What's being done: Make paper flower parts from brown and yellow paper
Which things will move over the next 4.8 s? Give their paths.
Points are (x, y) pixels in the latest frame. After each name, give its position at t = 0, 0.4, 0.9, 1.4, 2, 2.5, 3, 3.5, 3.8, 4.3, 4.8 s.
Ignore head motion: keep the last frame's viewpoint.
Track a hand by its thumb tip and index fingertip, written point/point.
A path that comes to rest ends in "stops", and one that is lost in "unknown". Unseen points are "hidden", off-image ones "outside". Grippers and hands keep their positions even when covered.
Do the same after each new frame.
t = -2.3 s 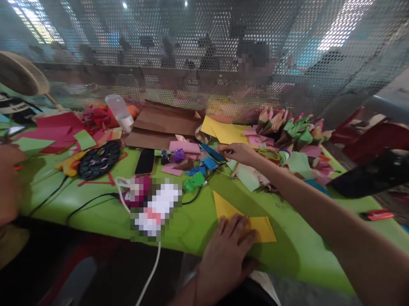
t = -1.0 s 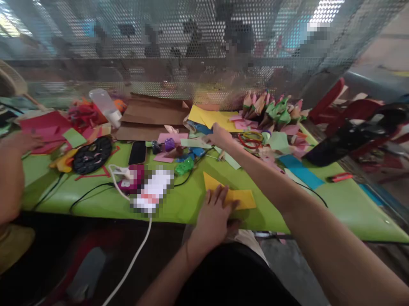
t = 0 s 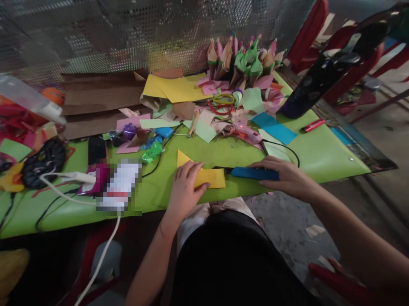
blue utility knife: (253, 173) (256, 182) (262, 189) (260, 193) (252, 198) (261, 196) (253, 196) (251, 197) (246, 198) (234, 199) (224, 202)
left hand: (206, 181)/(203, 164) (206, 178)/(208, 164) (212, 182)/(213, 164) (213, 182)/(214, 163) (213, 180)/(212, 163) (212, 177)/(211, 162) (201, 179)/(206, 161) (209, 193)/(214, 173) (213, 197)/(215, 172) (200, 185)/(209, 170) (191, 182)/(201, 169)
right hand: (257, 179)/(247, 169) (260, 188)/(246, 178) (266, 194)/(251, 184) (263, 198)/(248, 188) (259, 204)/(244, 193) (264, 201)/(252, 188) (258, 201)/(246, 188) (255, 202)/(243, 189) (252, 203)/(239, 190) (240, 204)/(227, 191) (235, 206)/(221, 194)

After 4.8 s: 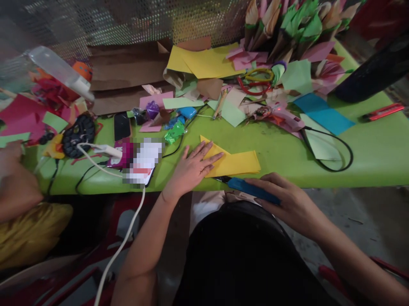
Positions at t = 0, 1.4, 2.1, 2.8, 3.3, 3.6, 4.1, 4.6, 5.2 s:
blue utility knife: (252, 190) (189, 97) (196, 98) stops
folded yellow paper: (228, 161) (224, 165) (222, 161) (218, 161) (222, 153) stops
left hand: (211, 166)/(224, 154) (212, 170)/(213, 155) (210, 163)/(211, 149) (206, 165)/(208, 150) (222, 178)/(223, 161) (222, 179)/(228, 164) (219, 174)/(230, 165) (209, 168)/(215, 165) (204, 154)/(203, 155)
right hand: (260, 196)/(245, 182) (193, 102)/(187, 92) (260, 168)/(263, 169) (245, 166)/(235, 161) (252, 164)/(239, 143) (253, 164)/(241, 140) (259, 161)/(235, 158) (248, 165)/(238, 164) (248, 151)/(241, 144)

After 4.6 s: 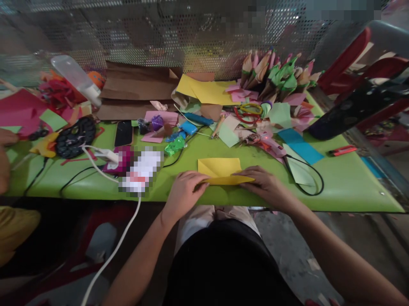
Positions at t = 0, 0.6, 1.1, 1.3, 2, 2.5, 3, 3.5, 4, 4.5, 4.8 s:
left hand: (206, 183)/(211, 180) (201, 168)/(200, 169) (199, 168)/(200, 168) (198, 168)/(199, 167) (197, 167)/(198, 163) (198, 167)/(198, 165) (201, 166)/(208, 164) (221, 196)/(224, 171) (217, 195)/(218, 173) (197, 195)/(199, 177) (208, 179)/(207, 161)
right hand: (241, 183)/(231, 181) (241, 170)/(235, 163) (239, 171)/(232, 169) (239, 170)/(232, 168) (239, 170)/(231, 168) (239, 171)/(232, 168) (238, 170)/(231, 167) (239, 170)/(233, 167) (236, 195)/(225, 180) (239, 196)/(229, 181) (236, 194)/(229, 181)

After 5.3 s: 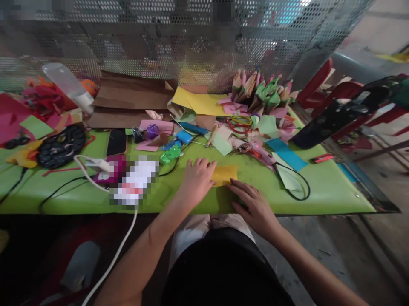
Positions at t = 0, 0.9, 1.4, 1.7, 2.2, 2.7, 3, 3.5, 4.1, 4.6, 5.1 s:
folded yellow paper: (219, 175) (222, 171) (221, 182) (217, 186) (210, 182) (210, 179) stops
left hand: (212, 181)/(215, 165) (212, 175)/(223, 172) (202, 185)/(210, 193) (193, 190)/(201, 196) (195, 195)/(200, 193) (192, 180)/(190, 172) (191, 181)/(190, 171) (191, 181)/(190, 172) (191, 180)/(192, 174) (197, 183)/(204, 180) (210, 208)/(213, 184)
right hand: (234, 201)/(224, 187) (237, 177)/(242, 182) (246, 184)/(235, 167) (249, 189)/(234, 189) (231, 185)/(226, 187) (228, 179)/(222, 168) (228, 180)/(220, 178) (228, 179)/(220, 177) (227, 179)/(221, 176) (226, 178)/(219, 176) (227, 182)/(220, 175)

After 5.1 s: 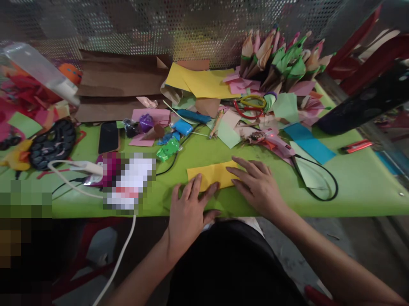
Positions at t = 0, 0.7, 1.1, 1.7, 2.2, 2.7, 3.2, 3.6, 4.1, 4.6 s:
folded yellow paper: (214, 175) (213, 178) (213, 178) (220, 180) (206, 152) (214, 147) (215, 146) (214, 141) (224, 140) (191, 128)
left hand: (215, 208)/(217, 183) (196, 212)/(201, 191) (196, 219)/(195, 193) (205, 210)/(208, 189) (205, 150)/(206, 151) (216, 134)/(212, 139) (214, 139)/(209, 143) (203, 132)/(205, 138) (218, 153)/(221, 130) (191, 135)/(188, 130)
right hand: (234, 180)/(225, 172) (240, 208)/(227, 191) (237, 204)/(225, 190) (217, 179)/(218, 172) (200, 159)/(209, 147) (226, 127)/(228, 129) (229, 124)/(232, 130) (232, 121)/(239, 131) (227, 125)/(243, 136) (203, 155)/(206, 139)

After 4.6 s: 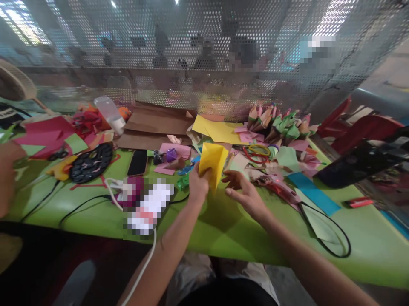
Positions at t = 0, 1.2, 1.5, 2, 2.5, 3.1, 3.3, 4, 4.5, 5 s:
folded yellow paper: (213, 165) (228, 170) (226, 178) (221, 171) (219, 172) (230, 178) (235, 186) (237, 189) stops
left hand: (212, 170)/(209, 166) (202, 164)/(199, 162) (200, 160)/(196, 161) (207, 160)/(211, 160) (220, 170)/(215, 167) (232, 178)/(230, 178) (236, 184)/(231, 188) (233, 182)/(226, 192) stops
right hand: (223, 189)/(224, 175) (246, 173)/(245, 164) (251, 176)/(247, 171) (250, 179)/(240, 175) (236, 181)/(235, 168) (233, 178)/(236, 177) (235, 177)/(239, 176) (244, 168)/(248, 173) (249, 166)/(250, 171) (255, 162)/(249, 167)

